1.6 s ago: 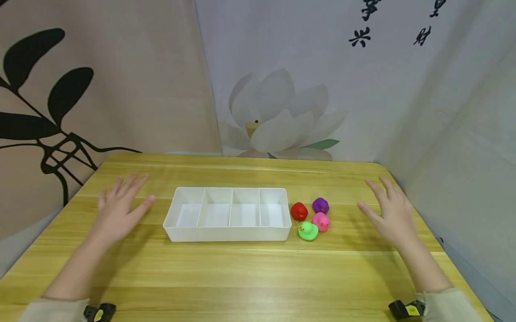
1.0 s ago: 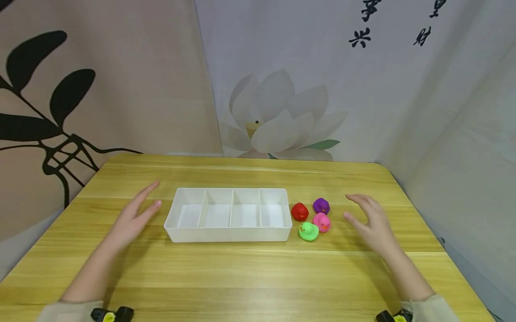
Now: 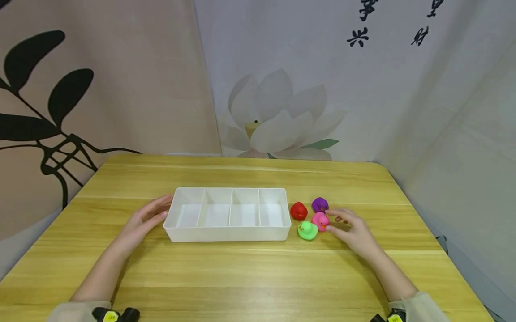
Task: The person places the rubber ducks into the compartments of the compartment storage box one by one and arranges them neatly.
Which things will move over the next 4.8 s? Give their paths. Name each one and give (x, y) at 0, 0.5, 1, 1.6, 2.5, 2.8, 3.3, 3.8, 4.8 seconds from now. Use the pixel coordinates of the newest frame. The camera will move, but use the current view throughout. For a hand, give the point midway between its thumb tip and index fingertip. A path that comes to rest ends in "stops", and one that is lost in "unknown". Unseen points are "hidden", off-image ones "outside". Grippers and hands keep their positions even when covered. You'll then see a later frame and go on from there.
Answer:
pink rubber duck: (320, 221) (320, 221) (320, 221) (329, 220) (307, 209) (294, 206) (268, 198) (238, 197) (199, 198)
right hand: (321, 219) (319, 221) (319, 221) (325, 217) (304, 207) (291, 205) (264, 197) (233, 195) (194, 195)

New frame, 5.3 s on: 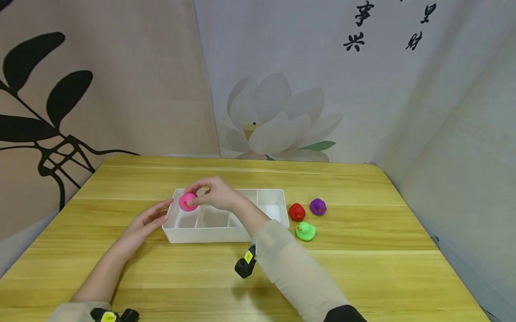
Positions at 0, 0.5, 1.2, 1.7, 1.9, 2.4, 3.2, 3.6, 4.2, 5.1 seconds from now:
pink rubber duck: (189, 202) (188, 208) (187, 215) stops
right hand: (182, 199) (181, 205) (179, 211) (179, 214) (179, 214) (178, 214) (180, 206) (195, 203) (230, 209) (291, 220)

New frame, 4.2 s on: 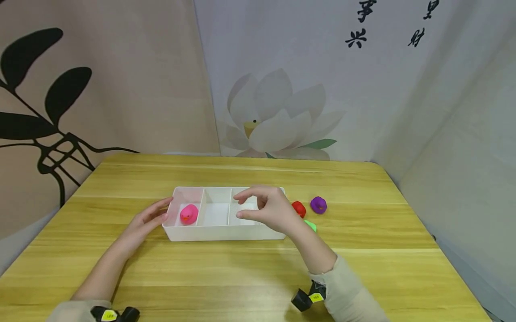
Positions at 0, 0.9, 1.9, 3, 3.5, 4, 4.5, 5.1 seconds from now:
green rubber duck: (311, 226) (311, 226) (305, 230) (306, 223) (296, 213) (279, 202) (263, 196) (240, 193)
right hand: (231, 207) (292, 218) (298, 227) (300, 221) (290, 212) (274, 202) (259, 196) (236, 191)

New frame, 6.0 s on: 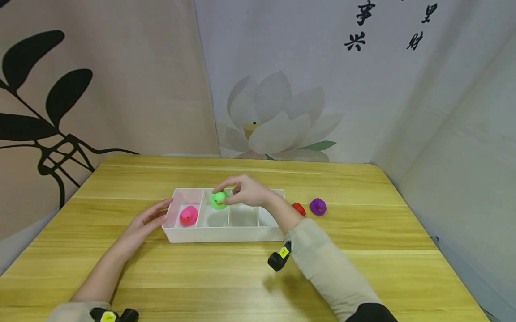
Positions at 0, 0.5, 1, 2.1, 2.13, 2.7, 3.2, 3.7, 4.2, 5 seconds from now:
green rubber duck: (218, 199) (216, 207) (216, 212) stops
right hand: (214, 199) (211, 205) (211, 209) (210, 209) (210, 208) (221, 199) (250, 203) (283, 203) (297, 208) (294, 210)

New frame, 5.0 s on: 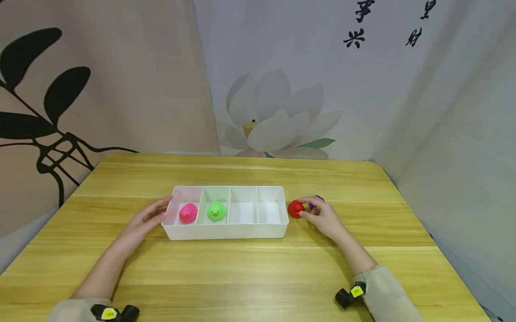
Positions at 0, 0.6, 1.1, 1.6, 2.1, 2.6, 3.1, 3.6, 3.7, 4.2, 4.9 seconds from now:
red rubber duck: (296, 209) (296, 209) (298, 208) (301, 202) (296, 199) (285, 195) (269, 193) (253, 196) (251, 197) (245, 202) (244, 209)
right hand: (294, 207) (293, 208) (295, 207) (299, 203) (294, 198) (283, 193) (266, 191) (250, 194) (248, 195) (241, 200) (239, 206)

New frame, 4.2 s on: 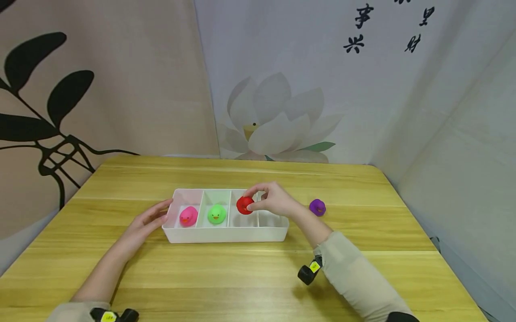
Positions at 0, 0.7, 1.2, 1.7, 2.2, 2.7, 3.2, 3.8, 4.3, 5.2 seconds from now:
red rubber duck: (245, 205) (244, 212) stops
right hand: (241, 203) (239, 209) (239, 212) (239, 214) (240, 207) (258, 198) (282, 197) (313, 201) (320, 202) (315, 205)

